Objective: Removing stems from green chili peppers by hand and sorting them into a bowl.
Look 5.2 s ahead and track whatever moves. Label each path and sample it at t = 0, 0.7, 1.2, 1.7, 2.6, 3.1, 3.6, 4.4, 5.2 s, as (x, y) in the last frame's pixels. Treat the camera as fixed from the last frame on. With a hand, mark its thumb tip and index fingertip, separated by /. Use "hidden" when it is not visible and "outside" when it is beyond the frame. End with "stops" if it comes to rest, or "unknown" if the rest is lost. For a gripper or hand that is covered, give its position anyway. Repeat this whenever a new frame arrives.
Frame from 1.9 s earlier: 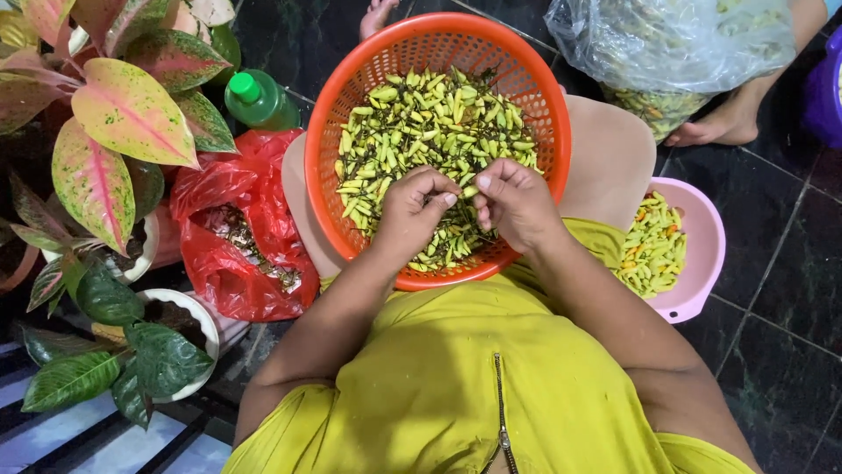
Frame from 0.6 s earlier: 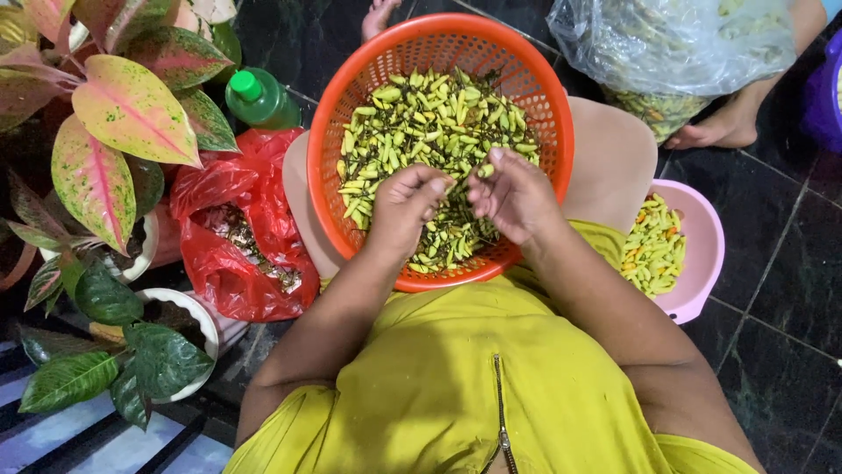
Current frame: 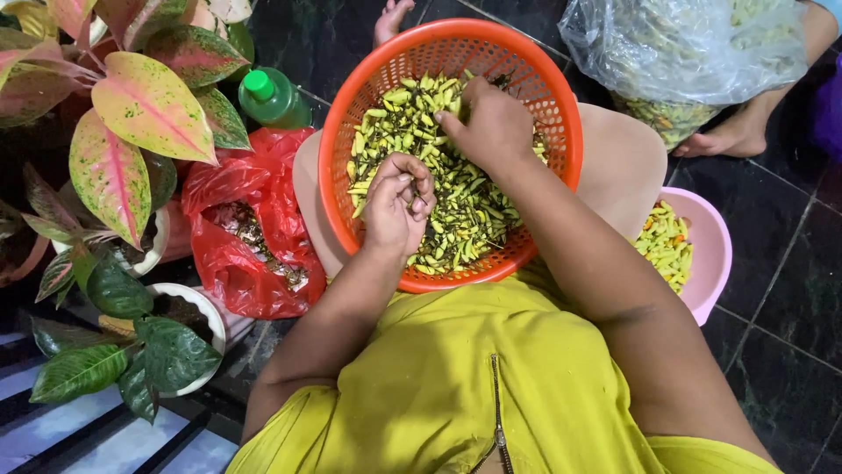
green chili pepper: hidden (475, 185) (470, 196) (481, 203) hidden hidden hidden hidden hidden
green chili pepper: hidden hidden hidden hidden (475, 190) (476, 187) (509, 183) hidden hidden
bunch of dark chili stems: (409, 194) (438, 191) hidden hidden (444, 188) (427, 190) (409, 192) (409, 194) hidden
left hand: (411, 186)/(418, 176) (475, 194)/(459, 180) (458, 188)/(458, 184) (464, 193)/(467, 190) (459, 194)/(466, 174) (463, 186)/(468, 183) (410, 168)/(417, 163) (403, 158)/(410, 164) (449, 174)/(454, 170)
right hand: (438, 114)/(467, 108) (473, 188)/(482, 179) (469, 199)/(473, 189) (476, 204)/(475, 206) (480, 189)/(481, 195) (481, 182)/(481, 204) (516, 170)/(497, 165) (472, 169)/(468, 155) (491, 198)/(488, 193)

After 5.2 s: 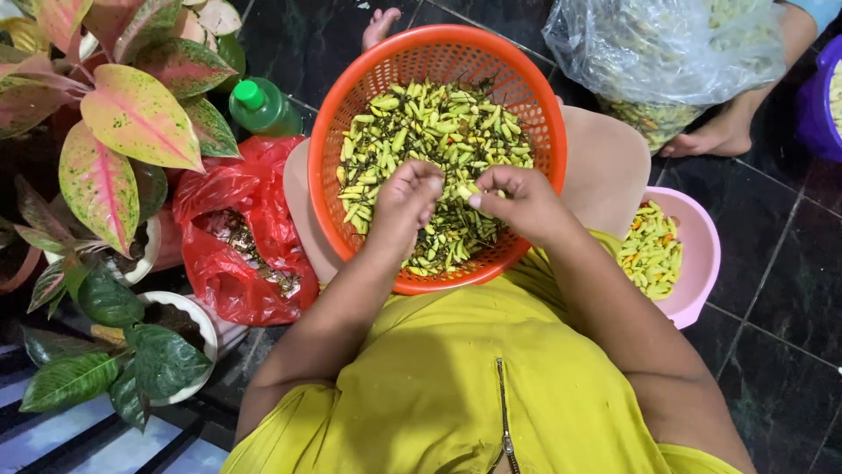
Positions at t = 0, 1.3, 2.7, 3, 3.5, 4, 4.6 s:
bunch of dark chili stems: hidden (429, 202) (397, 198) (388, 196) (388, 196) (385, 195) (430, 204)
left hand: (434, 178)/(438, 174) (464, 197)/(463, 189) (394, 179)/(402, 177) (383, 177)/(392, 175) (380, 169)/(391, 172) (376, 169)/(387, 173) (467, 204)/(465, 194)
right hand: (475, 200)/(473, 196) (474, 203)/(480, 197) (472, 158)/(464, 144) (409, 159)/(393, 134) (502, 190)/(495, 182) (438, 158)/(428, 149) (470, 215)/(470, 212)

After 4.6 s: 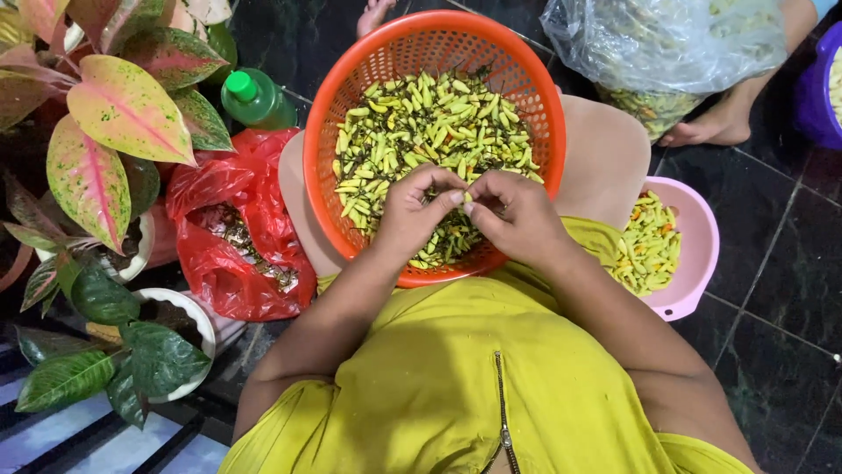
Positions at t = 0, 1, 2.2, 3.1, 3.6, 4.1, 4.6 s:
green chili pepper: hidden hidden hidden (467, 189) (521, 169) hidden hidden
bunch of dark chili stems: (429, 196) (399, 194) (408, 191) (431, 197) (418, 194) (404, 192) (401, 189)
left hand: (467, 195)/(464, 185) (395, 164)/(401, 168) (400, 155)/(412, 168) (462, 195)/(459, 192) (425, 171)/(434, 161) (406, 168)/(415, 156) (398, 166)/(412, 156)
right hand: (470, 206)/(470, 203) (466, 175)/(468, 165) (460, 170)/(451, 159) (459, 190)/(464, 179) (528, 153)/(519, 139) (481, 162)/(474, 153) (471, 173)/(472, 158)

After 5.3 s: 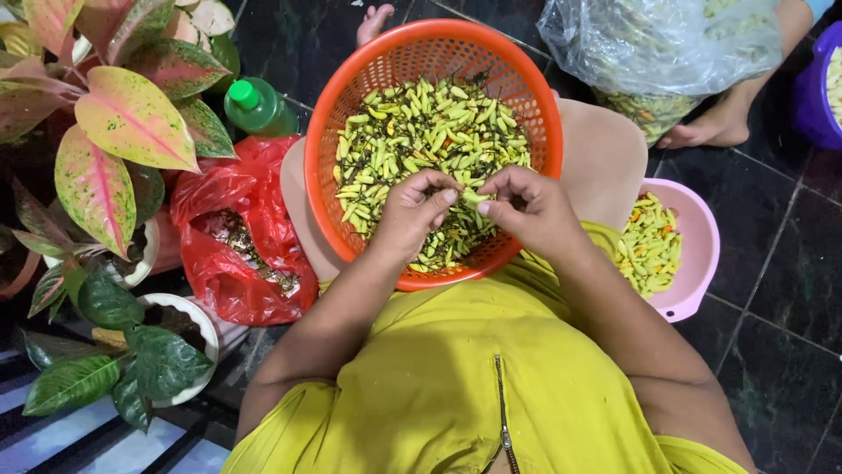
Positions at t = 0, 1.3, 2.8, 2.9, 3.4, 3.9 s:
bunch of dark chili stems: (429, 194) (430, 199) (406, 196) stops
left hand: (453, 191)/(454, 184) (445, 186)/(454, 185) (406, 177)/(411, 172) stops
right hand: (482, 207)/(482, 193) (467, 199)/(471, 205) (539, 187)/(541, 174) (494, 180)/(489, 167) (469, 174)/(468, 156) (468, 173)/(476, 167)

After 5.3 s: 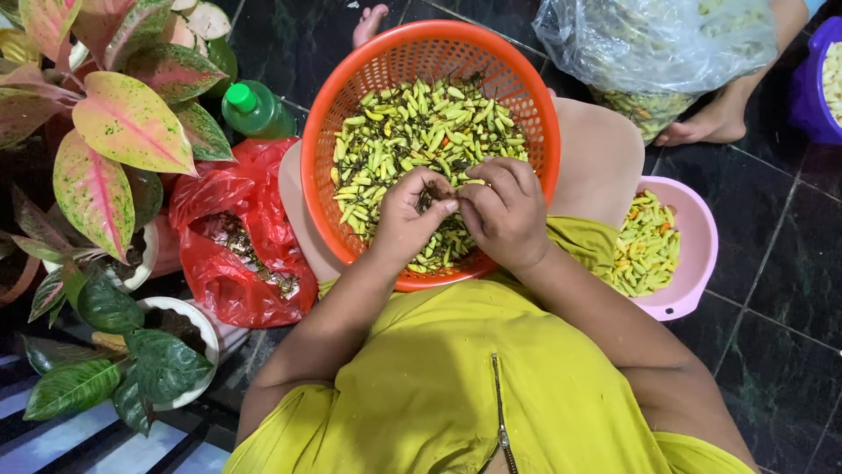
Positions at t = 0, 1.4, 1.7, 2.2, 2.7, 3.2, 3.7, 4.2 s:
green chili pepper: hidden hidden hidden (449, 172) (449, 185) (484, 141) hidden hidden
bunch of dark chili stems: (426, 199) (400, 201) (403, 201) (421, 188) (421, 195) (398, 199) (396, 198) (416, 204)
left hand: (458, 198)/(451, 189) (402, 172)/(405, 175) (409, 175)/(412, 168) (443, 188)/(441, 179) (445, 191)/(445, 187) (400, 177)/(406, 172) (397, 173)/(401, 167) (424, 179)/(433, 174)
right hand: (459, 190)/(464, 190) (480, 153)/(478, 145) (456, 144)/(459, 139) (455, 181)/(451, 171) (450, 177)/(456, 180) (488, 138)/(481, 125) (448, 152)/(444, 137) (517, 156)/(494, 158)

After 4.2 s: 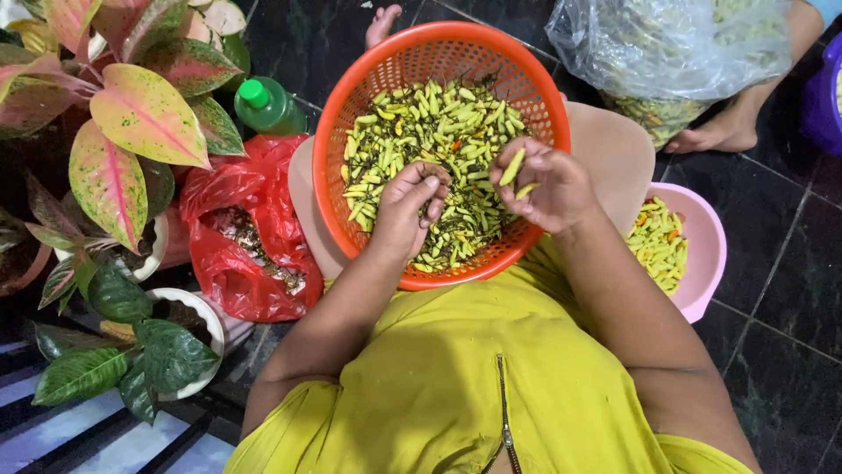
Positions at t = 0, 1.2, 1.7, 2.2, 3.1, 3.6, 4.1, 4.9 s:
left hand: (434, 180)/(443, 175) (438, 178)/(444, 171) (474, 206)/(467, 180) (463, 198)/(470, 196) (423, 172)/(430, 163) stops
right hand: (527, 159)/(504, 161) (492, 196)/(484, 180) (513, 196)/(507, 186) (497, 207)/(492, 207) (669, 205)/(652, 193) (470, 117)/(485, 93) (462, 135)/(464, 112) (468, 174)/(469, 168)

